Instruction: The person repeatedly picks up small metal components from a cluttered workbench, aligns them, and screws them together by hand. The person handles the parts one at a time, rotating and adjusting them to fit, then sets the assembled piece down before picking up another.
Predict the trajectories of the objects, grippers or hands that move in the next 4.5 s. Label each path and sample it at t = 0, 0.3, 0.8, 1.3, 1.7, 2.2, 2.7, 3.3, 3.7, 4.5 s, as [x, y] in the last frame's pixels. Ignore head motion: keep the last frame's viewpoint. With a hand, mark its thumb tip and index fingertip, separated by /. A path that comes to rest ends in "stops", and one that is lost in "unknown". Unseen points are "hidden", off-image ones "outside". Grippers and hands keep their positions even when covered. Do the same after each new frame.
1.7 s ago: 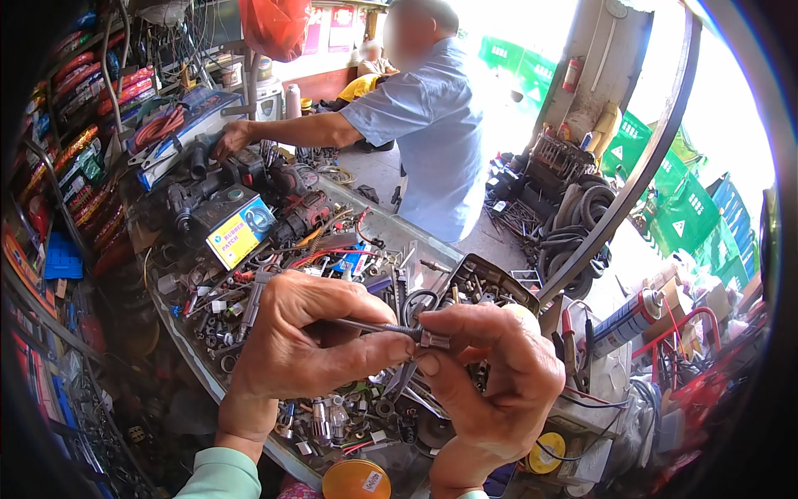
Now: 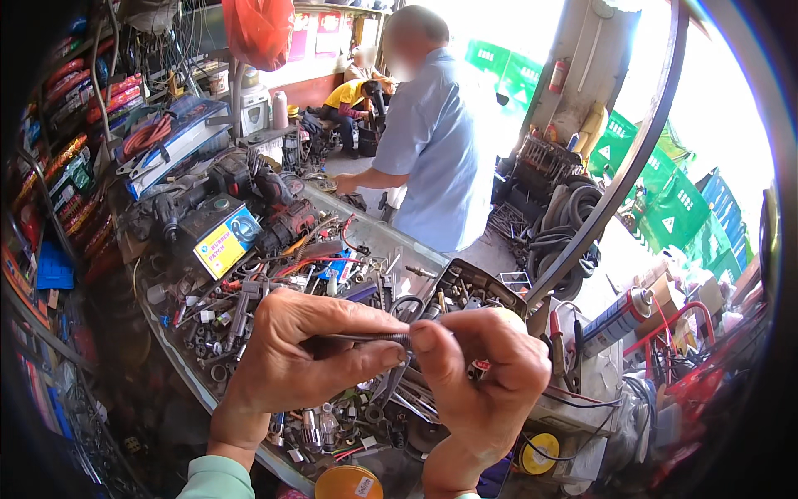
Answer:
long steel bolt: [362, 337] [389, 358] [387, 349] [349, 325] [348, 337] [359, 338] [356, 344] [369, 347] [371, 350] [378, 350]
silver sleeve nut: [415, 341] [453, 298] [480, 301] [503, 303] [409, 327] [405, 343] [406, 356] hidden hidden [425, 351]
left hand: [396, 357]/[399, 325] [408, 375]/[408, 317] [400, 364]/[399, 345] [379, 340]/[371, 321] [383, 352]/[391, 320] [386, 355]/[397, 323] [387, 366]/[395, 334] [399, 367]/[405, 338] [411, 376]/[415, 348] [405, 380]/[412, 334]
right hand: [410, 329]/[438, 338] [427, 293]/[455, 290] [462, 273]/[474, 283] [481, 306]/[498, 289] [415, 349]/[428, 320] [399, 367]/[418, 330] [400, 370]/[419, 337] [411, 350]/[435, 344] [417, 341]/[435, 347] [438, 385]/[451, 339]

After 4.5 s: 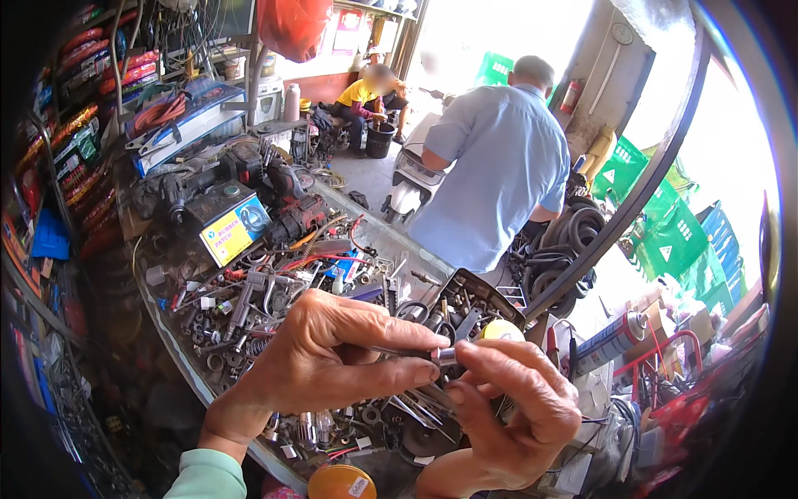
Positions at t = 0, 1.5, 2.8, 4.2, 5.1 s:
long steel bolt: [397, 352] [175, 311] hidden hidden [362, 312]
silver flanged nut: hidden hidden [307, 349] [419, 273] hidden
left hand: [420, 383]/[431, 339] [96, 170]/[159, 195] [269, 237]/[257, 241] [391, 276]/[399, 269] [398, 330]/[403, 313]
right hand: [452, 389]/[472, 345] [343, 358]/[357, 354] [305, 364]/[325, 360] [422, 289]/[431, 280] [410, 319]/[424, 313]

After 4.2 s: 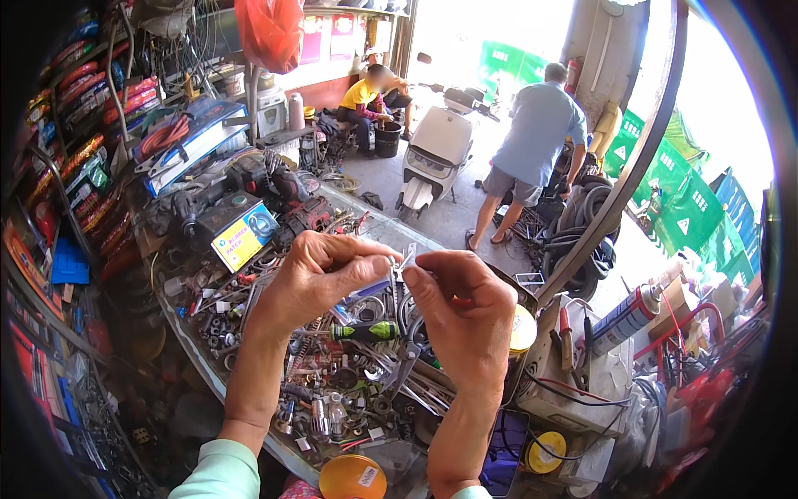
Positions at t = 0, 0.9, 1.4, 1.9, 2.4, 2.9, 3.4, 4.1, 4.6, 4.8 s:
long steel bolt: hidden [353, 299] [356, 306] [366, 303] [357, 300] [355, 308] [362, 303] [366, 307] [365, 301] [337, 279]
silver flanged nut: [408, 258] hidden hidden hidden [409, 306] [411, 308] [405, 310] [413, 309] [386, 252] [376, 231]
left hand: [382, 263]/[391, 257] [388, 314]/[393, 297] [397, 323]/[402, 302] [401, 323]/[406, 290] [392, 313]/[400, 298] [404, 326]/[398, 307] [400, 328]/[399, 302] [408, 327]/[407, 299] [404, 315]/[410, 280] [356, 244]/[370, 234]
right hand: [411, 273]/[421, 264] [397, 302]/[411, 295] [399, 299]/[430, 319] [410, 296]/[430, 305] [414, 321]/[416, 292] [418, 327]/[414, 295] [412, 312]/[423, 303] [415, 293]/[437, 317] [412, 291]/[428, 303] [395, 296]/[411, 302]

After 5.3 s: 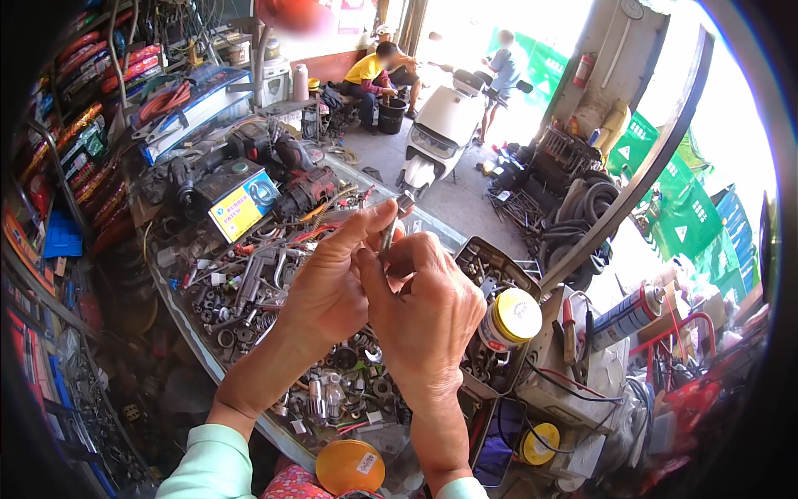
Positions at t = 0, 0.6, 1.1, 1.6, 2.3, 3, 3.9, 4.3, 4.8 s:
long steel bolt: [388, 240] [440, 244] [425, 255] [427, 253] [433, 253] [434, 261] [416, 249] stops
silver flanged nut: [405, 202] [381, 205] [385, 217] [381, 208] [380, 210] [378, 210] [381, 208] [358, 196] [363, 202]
left hand: [369, 207]/[390, 207] [356, 201]/[384, 190] [375, 205]/[391, 185] [371, 207]/[380, 190] [379, 216]/[385, 196] [378, 220]/[385, 198] [376, 215]/[386, 196] [356, 202]/[367, 185] [361, 205]/[372, 187]
right hand: [371, 255]/[399, 264] [443, 264]/[451, 249] [421, 260]/[431, 243] [422, 255]/[434, 245] [418, 264]/[438, 247] [419, 258]/[436, 255] [417, 256]/[434, 270] [414, 262]/[433, 261] [421, 254]/[435, 264]

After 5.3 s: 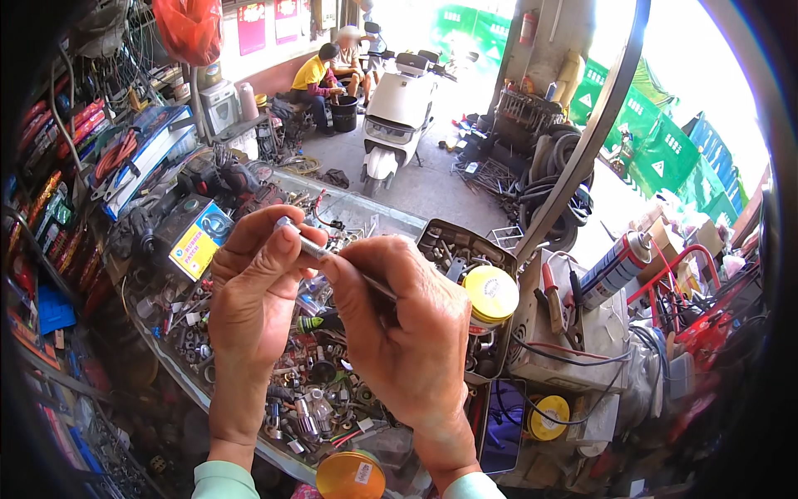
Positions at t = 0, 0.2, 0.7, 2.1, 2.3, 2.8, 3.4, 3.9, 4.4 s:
long steel bolt: [347, 266] [348, 264] [350, 271] [344, 298] [357, 299] [339, 304] [336, 307] [340, 299] [325, 287]
silver flanged nut: [284, 226] [283, 222] [295, 258] [280, 276] [282, 275] [271, 273] [282, 290] [273, 280] [261, 277]
left hand: [279, 233]/[292, 207] [277, 229]/[289, 200] [297, 280]/[293, 244] [274, 278]/[292, 261] [298, 296]/[301, 261] [289, 281]/[287, 261] [303, 307]/[298, 274] [296, 301]/[291, 273] [282, 293]/[278, 263]
right hand: [340, 269]/[355, 264] [349, 263]/[367, 268] [349, 271]/[362, 268] [332, 296]/[354, 297] [337, 297]/[361, 299] [317, 305]/[338, 299] [327, 305]/[355, 320] [323, 297]/[342, 303] [339, 301]/[347, 285]

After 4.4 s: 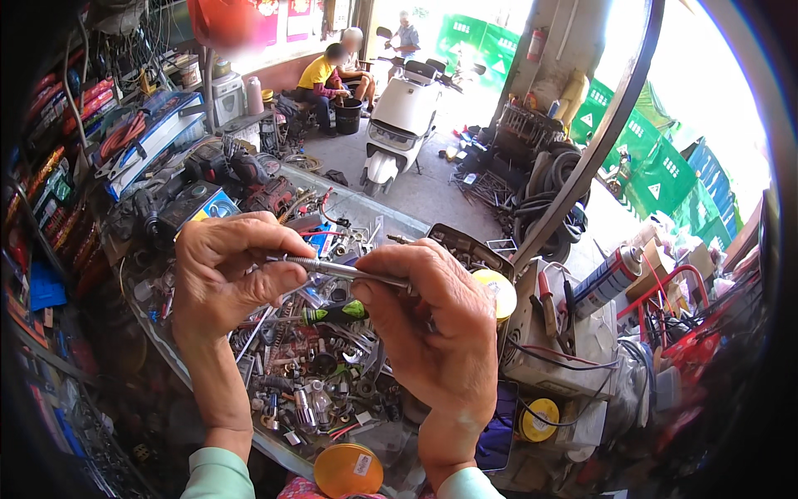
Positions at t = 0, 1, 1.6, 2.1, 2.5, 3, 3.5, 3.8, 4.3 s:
long steel bolt: [352, 272] [340, 291] [367, 273] [343, 298] [348, 303] [393, 409] [388, 407] [396, 404] [395, 401]
silver flanged nut: [287, 259] [250, 272] hidden hidden hidden hidden hidden hidden hidden
left hand: [308, 277]/[303, 248] [269, 289]/[268, 266] [300, 349]/[302, 339] [311, 355]/[311, 347] [307, 337]/[302, 330] [303, 323]/[300, 322] [343, 391]/[348, 381] [337, 389]/[344, 373] [333, 375]/[340, 364]
right hand: [364, 286]/[374, 271] [365, 292]/[387, 310] [383, 279]/[400, 288] [361, 305]/[379, 315] [368, 315]/[388, 332] [397, 410]/[404, 414] [385, 404]/[397, 407] [393, 403]/[404, 406] [393, 401]/[404, 405]

